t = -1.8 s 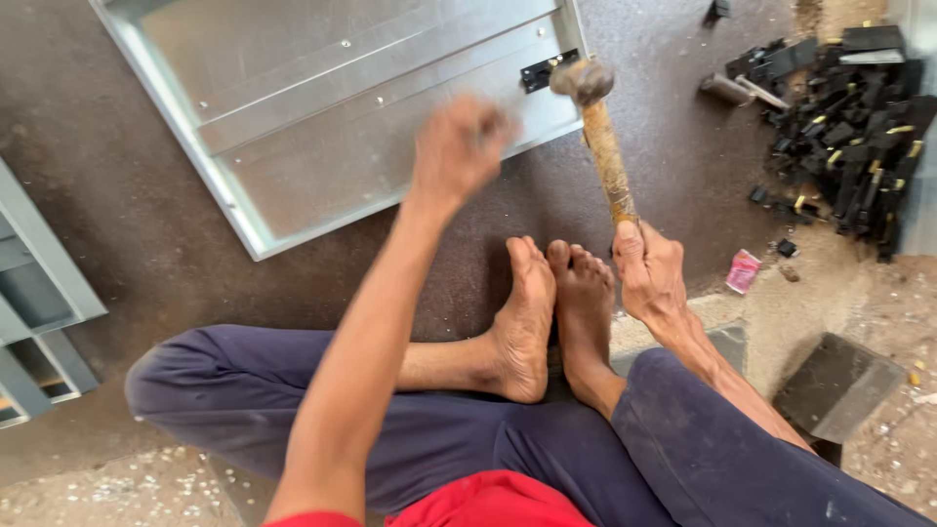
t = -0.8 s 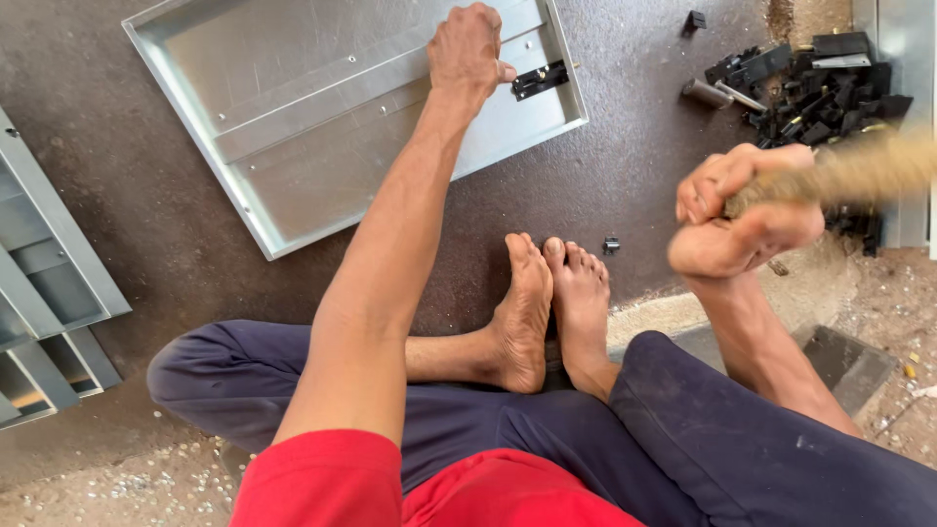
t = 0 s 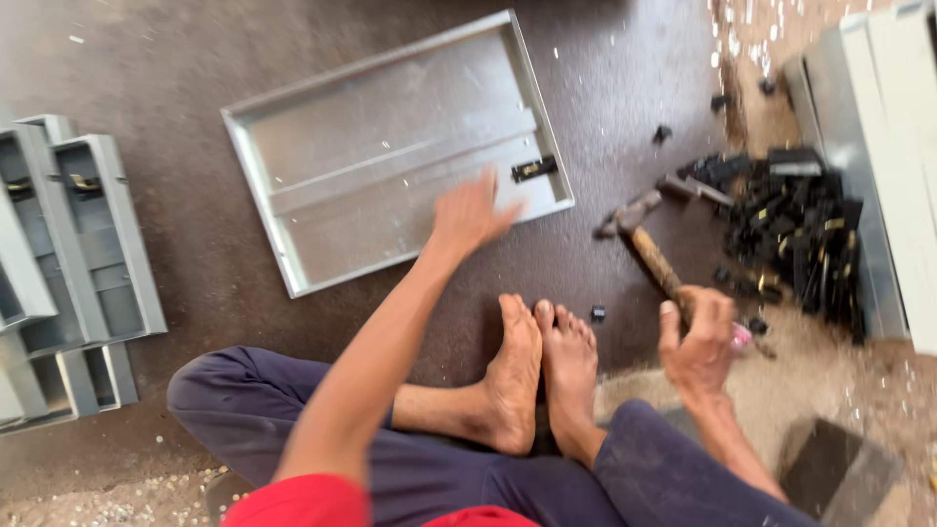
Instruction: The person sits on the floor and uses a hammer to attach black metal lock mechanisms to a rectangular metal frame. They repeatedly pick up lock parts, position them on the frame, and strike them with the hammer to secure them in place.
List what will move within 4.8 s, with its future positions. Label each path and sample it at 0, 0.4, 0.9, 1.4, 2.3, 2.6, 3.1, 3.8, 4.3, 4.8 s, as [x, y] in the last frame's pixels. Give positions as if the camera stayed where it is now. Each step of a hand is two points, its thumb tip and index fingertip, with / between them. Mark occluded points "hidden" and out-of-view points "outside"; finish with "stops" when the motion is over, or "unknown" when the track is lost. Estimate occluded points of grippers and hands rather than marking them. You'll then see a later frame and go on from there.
ball-peen hammer with wooden handle: [657, 263] [669, 279] [669, 279] [669, 279] [669, 279] [669, 279] [669, 279] [669, 279] [669, 279] [669, 262]
rectangular sheet-metal frame: [398, 155] [508, 93] [424, 180] [400, 178] [400, 178] [400, 178] [400, 178] [400, 178] [430, 157] [450, 156]
black latch with brass bolt: hidden hidden hidden hidden [595, 201] [505, 217] [505, 212] [552, 115] [574, 105] [586, 116]
left hand: [517, 209]/[490, 189] [377, 70]/[382, 49] [439, 280]/[430, 256] [481, 284]/[458, 274] [534, 210]/[550, 191] [474, 236]/[478, 212] [465, 212]/[473, 210] [518, 152]/[515, 132] [534, 141]/[531, 124] [552, 147]/[536, 135]
right hand: [664, 307]/[679, 293] [548, 256]/[574, 215] [538, 264]/[535, 242] [731, 182]/[718, 141] [727, 248]/[730, 240] [721, 292]/[727, 282] [707, 236]/[708, 234] [572, 130]/[574, 122] [565, 144]/[573, 150] [670, 290]/[701, 276]

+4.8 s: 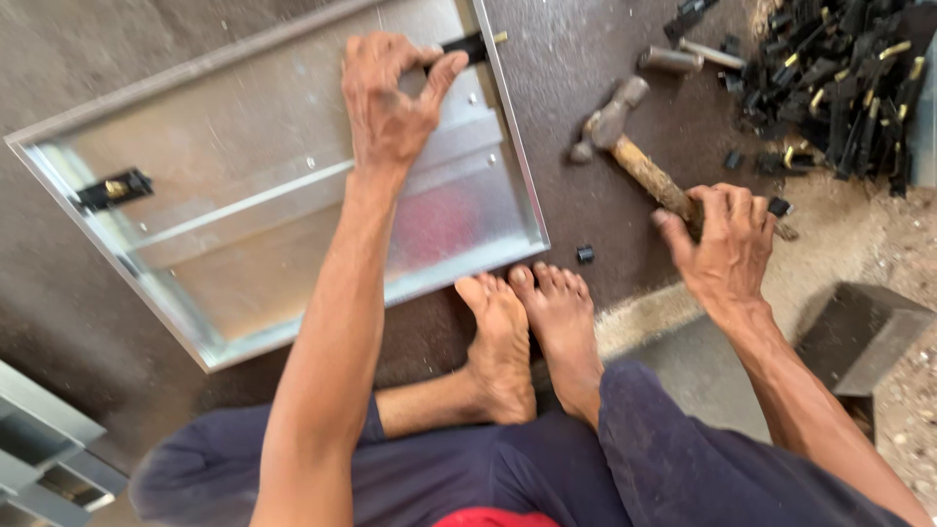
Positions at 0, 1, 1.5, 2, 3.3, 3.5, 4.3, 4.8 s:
ball-peen hammer with wooden handle: [654, 179] [506, 91] [627, 224] [623, 193] [628, 110] [638, 188] [580, 165] [828, 163]
black latch with brass bolt: [463, 51] [439, 60] [427, 56] stops
thin steel punch: [713, 54] [713, 54] [702, 78] hidden outside [553, 42] [710, 76] [710, 76]
thick steel cylinder punch: [671, 60] [671, 60] [671, 60] [671, 60] [671, 60] [671, 60] outside [454, 0]
left hand: [460, 71]/[432, 62] [440, 64]/[427, 66] [673, 44]/[688, 37] unknown
right hand: [660, 217]/[698, 190] [559, 158]/[574, 176] [628, 270]/[636, 280] [638, 254]/[643, 273] [640, 180]/[644, 210] [652, 245]/[656, 265] [628, 222]/[646, 240] [607, 144]/[616, 172]

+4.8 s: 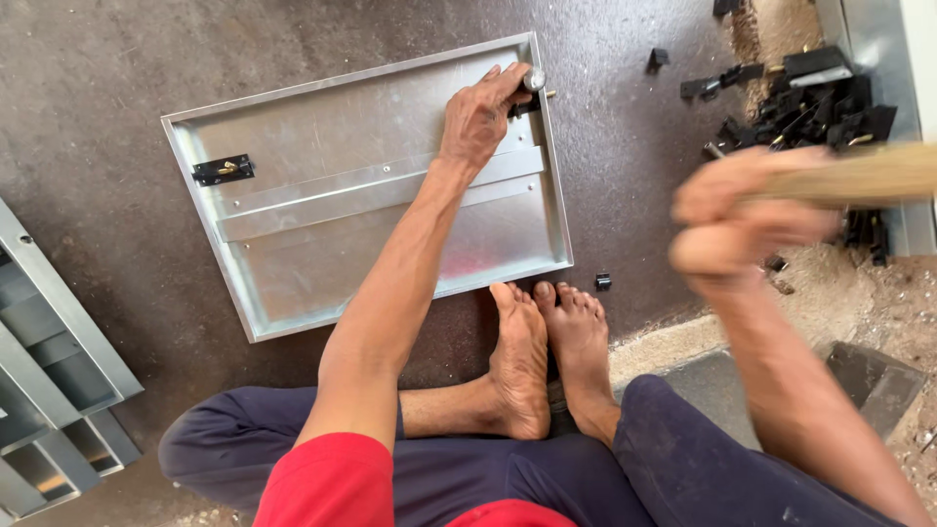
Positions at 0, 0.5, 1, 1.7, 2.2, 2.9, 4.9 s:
ball-peen hammer with wooden handle: [857, 176] [872, 153] [772, 238] [762, 257] [762, 257] [762, 257] [605, 155]
rectangular sheet-metal frame: [373, 187] [373, 187] [373, 187] [373, 187] [429, 198] [406, 199] hidden
black latch with brass bolt: [524, 102] [524, 102] [537, 100] [524, 120] [584, 97] hidden [535, 96]
thick steel cylinder punch: [531, 81] [535, 66] [592, 172] stops
left hand: [513, 92]/[529, 66] [508, 87]/[520, 59] [513, 111]/[510, 97] [493, 168]/[490, 154] [487, 247]/[460, 247] [501, 289]/[480, 292] unknown
right hand: [651, 198]/[654, 224] [598, 190]/[616, 223] [682, 287]/[693, 289] [758, 251]/[759, 250] [590, 186]/[581, 175] [676, 281]/[700, 261] [629, 214]/[633, 248]

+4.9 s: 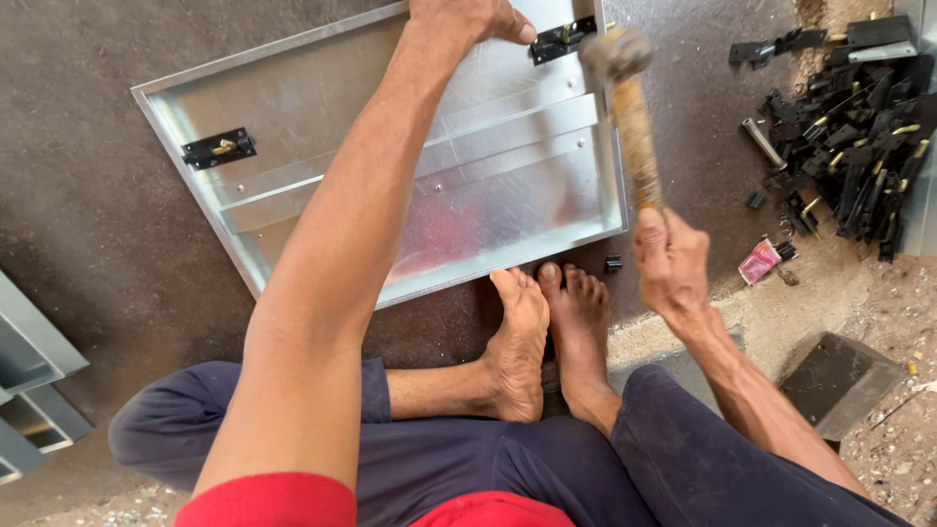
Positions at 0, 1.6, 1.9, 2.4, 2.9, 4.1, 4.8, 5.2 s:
ball-peen hammer with wooden handle: [635, 143] [757, 139] [713, 199] [666, 188] stops
rectangular sheet-metal frame: hidden [414, 152] [414, 168] [419, 147] [237, 202] hidden hidden hidden
rectangular sheet-metal frame: hidden hidden hidden hidden hidden outside [312, 124] [312, 124]
black latch with brass bolt: [562, 41] [562, 41] [562, 41] [569, 73] hidden hidden hidden hidden
right hand: [653, 214]/[646, 247] [689, 210]/[663, 231] [706, 252]/[703, 275] [552, 267]/[561, 233] [405, 405]/[383, 380] [373, 179]/[375, 171] [830, 85]/[846, 31] [758, 150]/[761, 132]

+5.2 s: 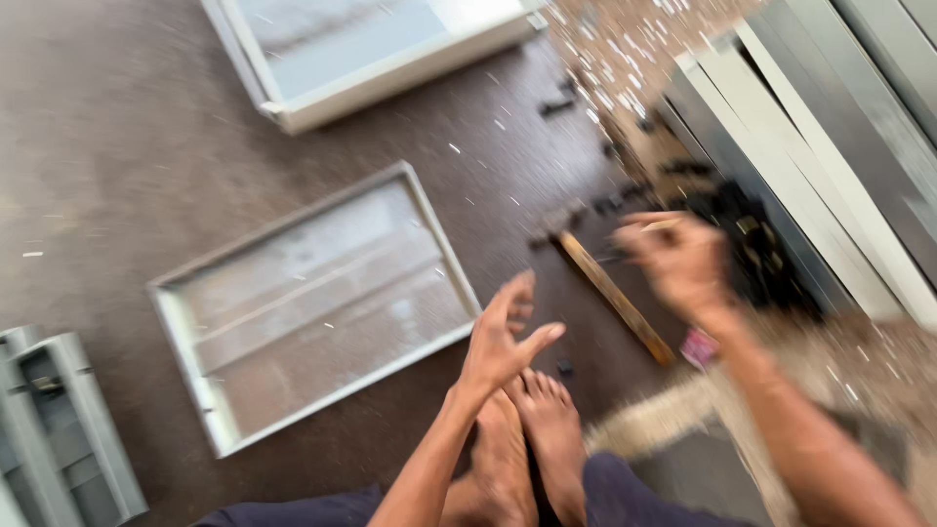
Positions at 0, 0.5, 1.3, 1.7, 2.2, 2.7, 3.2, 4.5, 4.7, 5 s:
ball-peen hammer with wooden handle: [605, 287] [605, 287] [605, 287] [605, 287] [605, 287] [605, 287] [605, 287] [594, 262] [547, 296] [502, 292]
black latch with brass bolt: [644, 239] [408, 293] [424, 305] [421, 309] [429, 313] [432, 304] [437, 294] [459, 275] stops
small pink packet: [698, 347] [698, 347] [679, 385] [655, 396] stops
left hand: [543, 329]/[523, 292] [415, 304]/[409, 275] [423, 322]/[417, 302] [425, 325]/[416, 300] [429, 326]/[422, 305] [420, 313]/[419, 305] [430, 304]/[422, 289] [460, 291]/[442, 282] [451, 287]/[440, 281] [448, 283]/[439, 284]
right hand: [633, 241]/[634, 228] [718, 323]/[724, 315] [676, 392]/[675, 386] [710, 325]/[715, 311] [709, 313]/[706, 306] [698, 305]/[694, 301] [478, 275]/[466, 270] [607, 313]/[624, 313] [564, 349]/[574, 360] [528, 337]/[546, 352]

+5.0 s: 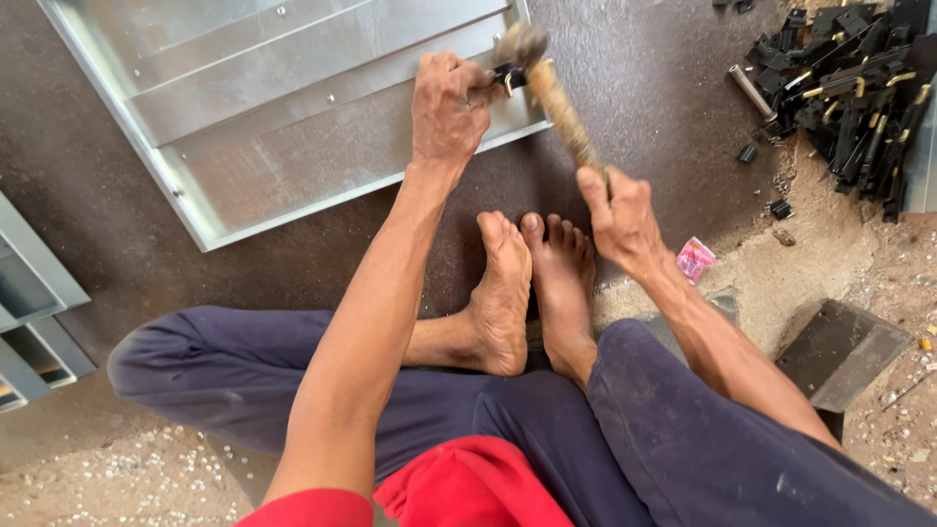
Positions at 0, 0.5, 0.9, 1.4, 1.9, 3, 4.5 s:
ball-peen hammer with wooden handle: [561, 114] [655, 150] [666, 232] [645, 181] [584, 115] [683, 157] [602, 106]
thin steel punch: [753, 92] [753, 92] [644, 70] [499, 40] [508, 50] [688, 200] [688, 200]
left hand: [498, 89]/[487, 87] [513, 87]/[499, 64] [754, 101]/[764, 102] [499, 47]/[508, 26] [499, 57]/[506, 37] outside [502, 49]/[515, 18]
right hand: [593, 178]/[602, 198] [661, 219]/[655, 242] [674, 285]/[668, 303] [658, 232]/[656, 265] [614, 183]/[633, 222] [682, 208]/[675, 232] [622, 174]/[625, 202]

